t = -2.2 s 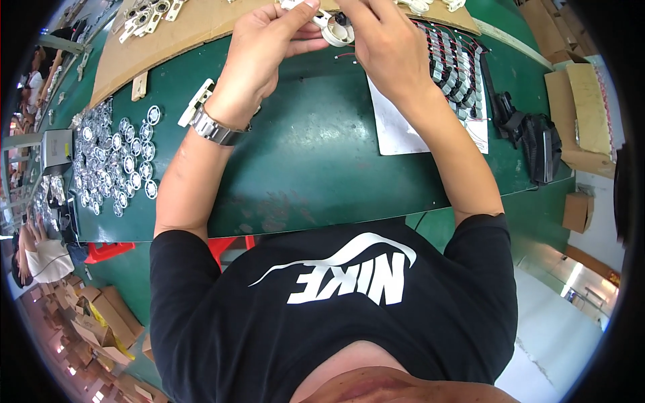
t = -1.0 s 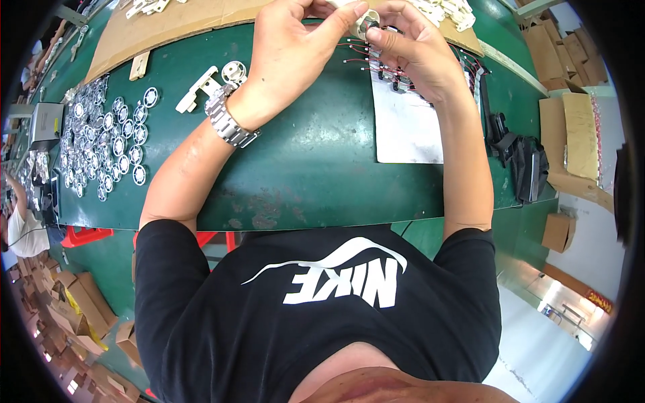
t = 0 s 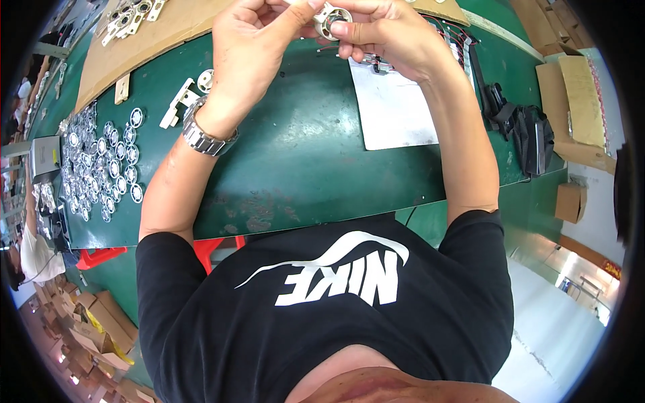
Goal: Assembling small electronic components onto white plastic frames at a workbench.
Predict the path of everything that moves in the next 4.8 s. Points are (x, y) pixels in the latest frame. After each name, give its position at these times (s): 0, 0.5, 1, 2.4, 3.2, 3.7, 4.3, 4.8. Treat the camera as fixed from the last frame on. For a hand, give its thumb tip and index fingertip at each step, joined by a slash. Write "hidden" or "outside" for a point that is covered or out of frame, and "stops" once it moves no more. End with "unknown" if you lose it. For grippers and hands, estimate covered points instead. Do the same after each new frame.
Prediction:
white plastic frame: hidden hidden hidden (222, 91) (230, 17) outside (274, 4) (293, 4)
small motor with wires: hidden hidden hidden hidden hidden (403, 53) (388, 60) (381, 51)
left hand: (309, 3)/(307, 4) (301, 2)/(300, 3) outside (210, 92)/(221, 78) (214, 5)/(228, 10) outside outside outside
right hand: (329, 29)/(313, 14) (318, 19)/(309, 21) (321, 9)/(307, 5) (400, 53)/(397, 57) (376, 40)/(376, 37) (408, 50)/(401, 38) (406, 62)/(409, 64) (407, 18)/(408, 27)

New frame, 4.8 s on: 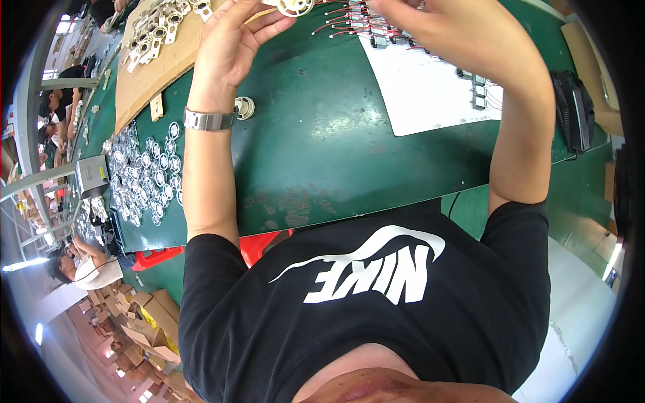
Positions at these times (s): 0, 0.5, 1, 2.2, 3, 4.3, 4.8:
white plastic frame: (287, 5) (301, 6) (303, 8) (294, 5) (295, 6) (301, 5) (302, 4)
small motor with wires: (382, 31) (357, 19) (337, 18) (321, 5) (314, 4) (318, 6) (322, 4)
left hand: outside outside outside outside/(280, 4) outside/(273, 1) outside/(276, 2) outside
right hand: outside (351, 17)/(357, 19) (345, 17)/(353, 15) (328, 14)/(332, 4) (322, 5)/outside (312, 4)/(309, 14) outside/(305, 10)

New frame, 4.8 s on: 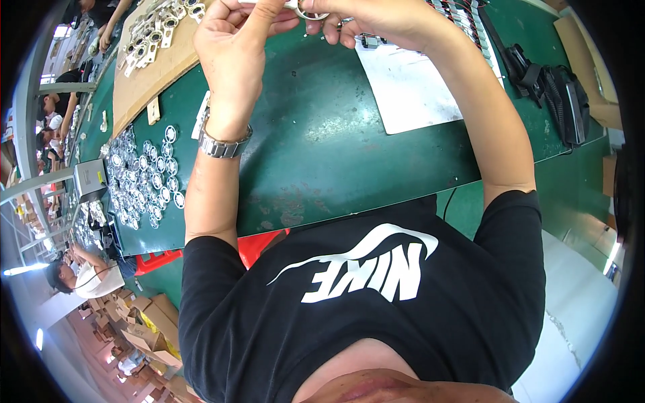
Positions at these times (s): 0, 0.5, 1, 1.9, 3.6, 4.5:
white plastic frame: hidden hidden hidden hidden (265, 3) (292, 9)
small motor with wires: hidden hidden hidden hidden (401, 6) (329, 18)
left hand: outside outside outside (195, 98)/(191, 99) outside outside
right hand: outside/(297, 12) outside/(299, 14) (310, 10)/(298, 16) outside (418, 14)/(411, 11) (328, 17)/(327, 15)

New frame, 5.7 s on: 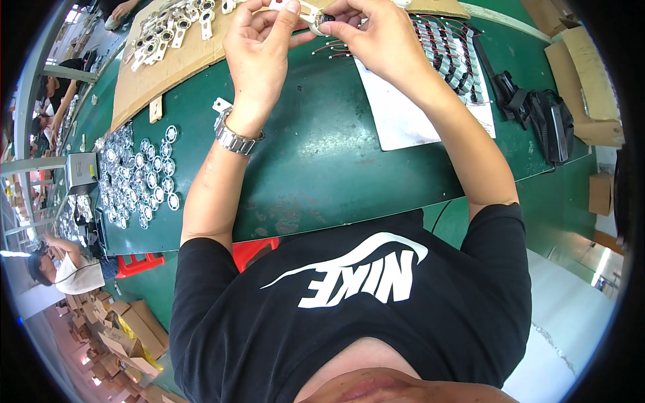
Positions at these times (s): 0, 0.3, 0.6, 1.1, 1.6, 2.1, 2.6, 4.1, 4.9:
white plastic frame: (305, 13) (314, 12) (323, 15) (319, 10) (318, 11) (322, 13) outside hidden hidden
small motor with wires: (324, 20) (332, 19) (341, 23) (337, 15) (336, 17) (337, 20) hidden hidden hidden
white plastic frame: (222, 107) (222, 107) (222, 107) (222, 107) (222, 107) (222, 107) (222, 107) (251, 56) hidden
left hand: (292, 7)/outside (298, 8)/outside (305, 9)/outside (299, 7)/outside (294, 5)/outside (299, 9)/outside (244, 0)/outside (254, 61)/(254, 50) outside/(254, 12)
right hand: (328, 26)/(334, 20) (330, 25)/(327, 10) (333, 30)/(319, 22) (326, 20)/(317, 23) (321, 15)/(314, 21) (328, 8)/(316, 12) (297, 11)/outside (385, 33)/(375, 29) (383, 69)/(377, 54)

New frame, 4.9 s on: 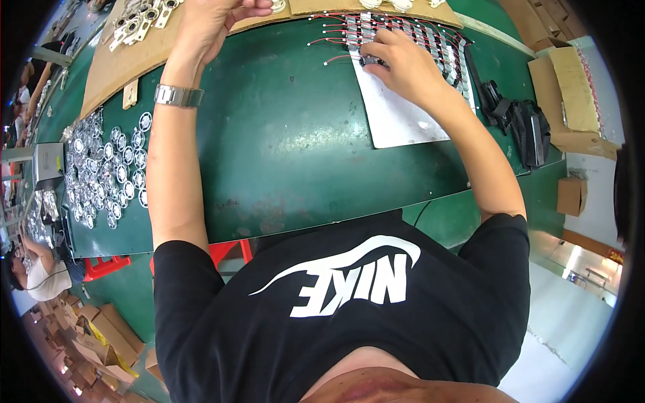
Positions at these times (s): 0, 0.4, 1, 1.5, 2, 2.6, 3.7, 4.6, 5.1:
white plastic frame: hidden hidden outside (302, 0) (301, 4) (303, 5) (322, 9) (315, 10) (312, 8)
small motor with wires: (370, 60) (371, 36) (328, 9) (323, 7) (330, 11) (332, 10) (345, 15) (341, 15) (338, 15)
left hand: outside outside outside outside outside outside/(296, 6) (311, 0)/outside (302, 4)/(298, 4) (304, 1)/outside
right hand: (372, 67)/(368, 51) (373, 45)/(371, 34) (327, 13)/(321, 13) (322, 6)/(327, 4) (324, 30)/(332, 9) (336, 21)/(343, 7) (337, 23)/(321, 8) (332, 18)/(322, 4) (327, 10)/(313, 10)

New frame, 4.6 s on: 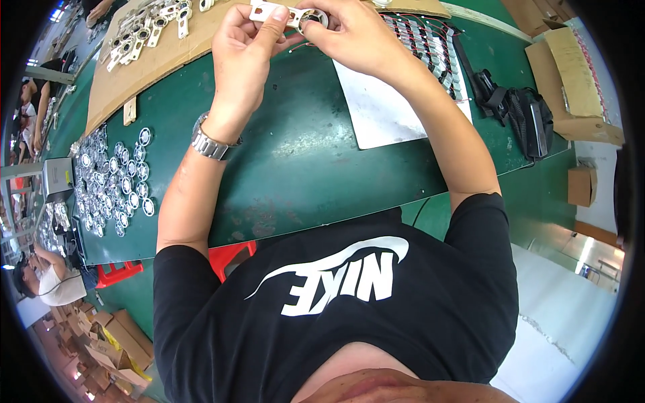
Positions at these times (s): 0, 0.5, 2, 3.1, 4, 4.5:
white plastic frame: hidden hidden (255, 7) (260, 10) (275, 10) (289, 11)
small motor with wires: hidden hidden (338, 47) (365, 81) (320, 42) (320, 28)
left hand: (275, 14)/(274, 14) (275, 11)/(274, 9) outside outside outside outside
right hand: (308, 24)/(298, 10) (300, 16)/(290, 17) (358, 49)/(351, 44) (358, 64)/(367, 54) (321, 49)/(321, 36) (316, 31)/(317, 9)

